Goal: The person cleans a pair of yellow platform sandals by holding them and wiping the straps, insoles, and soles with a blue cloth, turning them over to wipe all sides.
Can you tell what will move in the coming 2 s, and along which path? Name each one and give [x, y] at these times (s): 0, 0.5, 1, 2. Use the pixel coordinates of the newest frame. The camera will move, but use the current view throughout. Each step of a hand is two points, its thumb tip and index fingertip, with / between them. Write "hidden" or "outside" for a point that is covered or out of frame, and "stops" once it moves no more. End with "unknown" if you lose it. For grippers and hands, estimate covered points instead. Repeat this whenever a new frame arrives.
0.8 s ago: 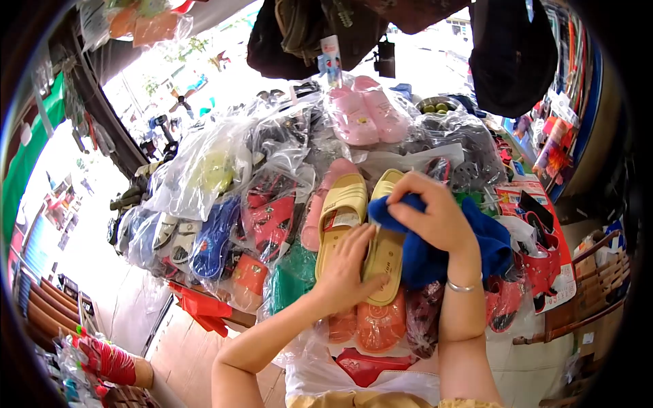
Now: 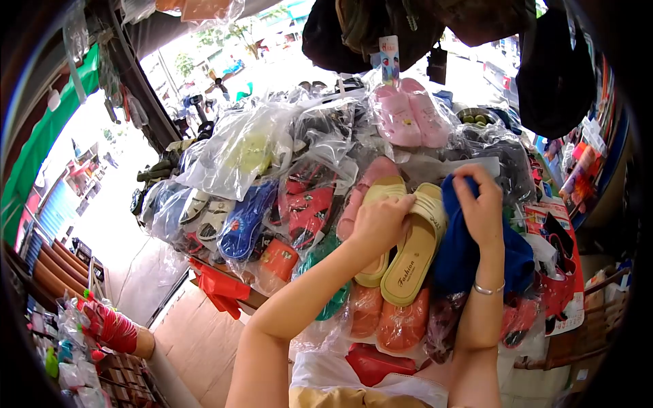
right hand: [458, 182]/[458, 177] [434, 192]/[435, 180] [306, 331]/[305, 291] [294, 331]/[291, 302]

